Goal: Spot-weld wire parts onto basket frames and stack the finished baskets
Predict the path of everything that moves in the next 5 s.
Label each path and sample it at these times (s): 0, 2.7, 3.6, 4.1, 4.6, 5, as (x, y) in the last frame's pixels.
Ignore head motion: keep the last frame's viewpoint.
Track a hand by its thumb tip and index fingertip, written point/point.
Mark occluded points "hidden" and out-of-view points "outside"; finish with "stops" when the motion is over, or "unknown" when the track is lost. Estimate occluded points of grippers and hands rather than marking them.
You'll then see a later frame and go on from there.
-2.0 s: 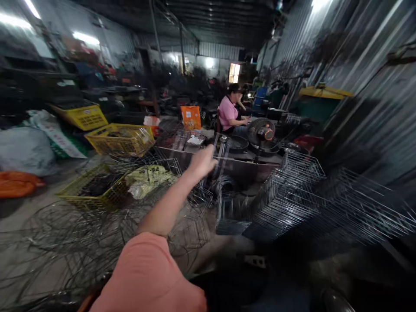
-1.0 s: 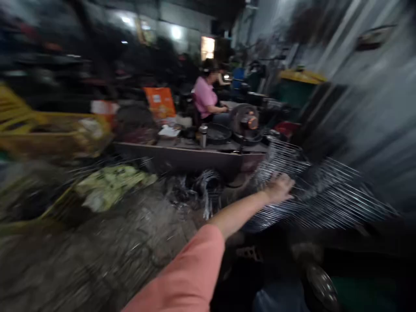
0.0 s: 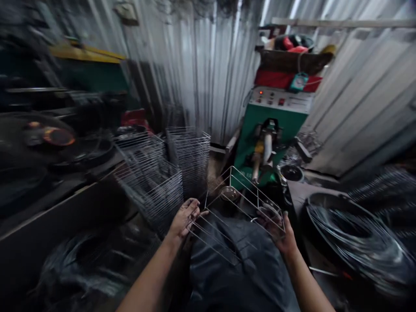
rectangular wire basket frame: (235, 212) hidden hidden (238, 214) (247, 199) (247, 196)
U-shaped wire: hidden hidden hidden hidden (320, 196) (264, 192)
right hand: (288, 212)/(268, 209) (320, 224)/(324, 225) (339, 229)/(332, 227) (345, 227)/(338, 226) (324, 198)/(318, 196) (273, 193)/(271, 194)

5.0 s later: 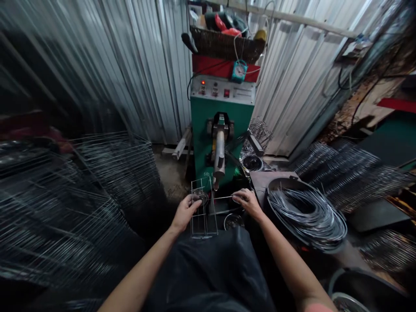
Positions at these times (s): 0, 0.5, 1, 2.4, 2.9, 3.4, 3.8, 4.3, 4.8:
U-shaped wire: (222, 198) (223, 193) (224, 191) (233, 187) (233, 186) (232, 184) (232, 183) (231, 183) (224, 187)
U-shaped wire: hidden hidden hidden hidden hidden (294, 194) (255, 191) (236, 198) (222, 198)
right hand: (232, 196)/(230, 197) (231, 192)/(231, 193) (231, 190)/(231, 193) (283, 210)/(279, 211) (286, 213)/(282, 214) (295, 193)/(292, 197) (256, 195)/(254, 197) (242, 205)/(242, 208) (228, 195)/(228, 196)

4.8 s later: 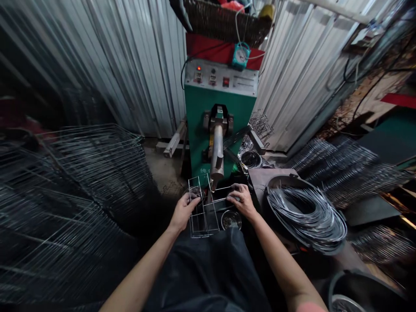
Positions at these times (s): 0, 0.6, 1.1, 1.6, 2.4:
rectangular wire basket frame: (203, 207) (204, 202) (202, 199) (201, 201) (180, 233)
U-shaped wire: (223, 188) (222, 186) (222, 183) (221, 188) (218, 211)
U-shaped wire: (220, 200) (220, 195) (220, 193) (223, 197) (217, 223)
left hand: (200, 198)/(197, 199) (201, 194)/(197, 197) (201, 191)/(197, 194) (202, 188)/(198, 192) (176, 224)/(171, 227)
right hand: (227, 197)/(227, 197) (226, 192)/(227, 194) (227, 189)/(227, 191) (227, 187)/(227, 190) (238, 223)/(239, 207)

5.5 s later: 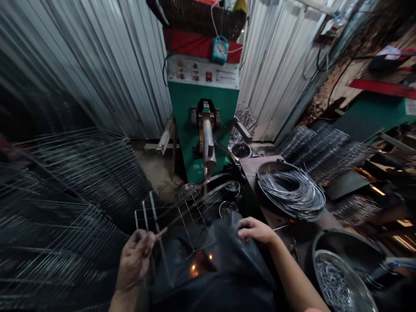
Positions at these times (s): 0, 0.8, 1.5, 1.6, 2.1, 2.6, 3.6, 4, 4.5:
rectangular wire basket frame: (172, 234) (202, 265) (211, 219) (211, 219) (198, 207) (202, 196) stops
U-shaped wire: (214, 179) (231, 188) (243, 207) (243, 208) (215, 198) (215, 182) (216, 180) (219, 178) (218, 177)
U-shaped wire: (216, 188) (231, 191) (243, 214) (243, 215) (215, 206) (218, 192) (220, 189) stops
left hand: (151, 233)/(146, 243) (181, 254)/(186, 255) (205, 220)/(198, 210) (208, 215)/(201, 208) (193, 200)/(185, 189) (197, 191)/(188, 181) (200, 187)/(194, 178) (200, 187)/(195, 181) (199, 188)/(194, 186)
right hand: (236, 233)/(236, 232) (250, 289)/(251, 273) (219, 252)/(228, 250) (222, 253)/(228, 249) (220, 197)/(219, 197) (212, 181)/(216, 182) (214, 178)/(217, 180) (218, 183)/(220, 179) (220, 181)/(224, 182)

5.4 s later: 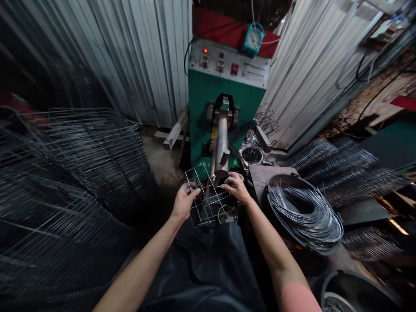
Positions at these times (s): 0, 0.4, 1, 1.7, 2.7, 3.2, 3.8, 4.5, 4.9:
rectangular wire basket frame: (204, 196) (206, 198) (205, 199) (196, 205) outside outside (203, 301) (210, 289) (208, 289)
U-shaped wire: (220, 185) (221, 187) (220, 187) (217, 191) (206, 199) (208, 201) (214, 189) stops
U-shaped wire: (222, 195) (223, 197) (223, 198) (216, 202) (205, 204) (208, 203) (214, 191) stops
left hand: (201, 189)/(195, 185) (202, 187)/(196, 184) (201, 187)/(196, 184) (192, 201)/(189, 195) (176, 216)/(185, 190) (198, 210)/(201, 200) (203, 195)/(209, 191) (205, 191)/(209, 190) (205, 191)/(209, 192)
right hand: (220, 185)/(224, 186) (221, 184)/(225, 185) (221, 184)/(225, 186) (219, 200)/(221, 197) (230, 215)/(227, 201) (223, 206)/(218, 197) (226, 199)/(219, 190) (223, 192)/(219, 188) (222, 193)/(219, 190)

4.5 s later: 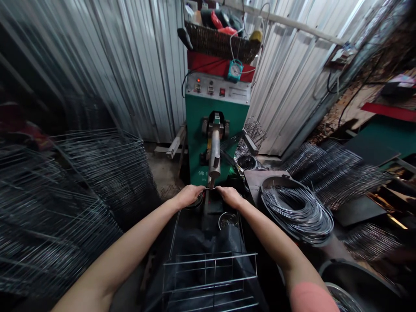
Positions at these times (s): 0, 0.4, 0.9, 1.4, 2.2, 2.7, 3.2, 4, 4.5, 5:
rectangular wire basket frame: (211, 279) (209, 278) (208, 277) (210, 278) (211, 277) (211, 278) (211, 280) (204, 282) (172, 276) (173, 253)
U-shaped wire: (211, 188) (210, 188) (211, 188) (212, 189) (214, 189) (211, 189) (211, 190) (209, 190) (202, 221) (208, 215)
U-shaped wire: (211, 190) (210, 190) (211, 190) (212, 191) (214, 191) (211, 191) (211, 192) (209, 192) (209, 230) (211, 222)
left hand: (203, 192)/(206, 192) (203, 192)/(207, 194) (204, 192)/(207, 192) (203, 191)/(206, 192) (204, 191)/(207, 193) (169, 237)/(165, 246) (175, 285)/(181, 287) (161, 295)/(163, 295) (173, 298)/(165, 287) (169, 265)/(166, 270)
right hand: (219, 192)/(215, 190) (218, 193)/(215, 191) (220, 190)/(223, 197) (221, 189)/(225, 197) (221, 190)/(226, 198) (254, 235)/(252, 237) (244, 292)/(238, 298) (238, 301)/(232, 307) (309, 295)/(304, 286) outside

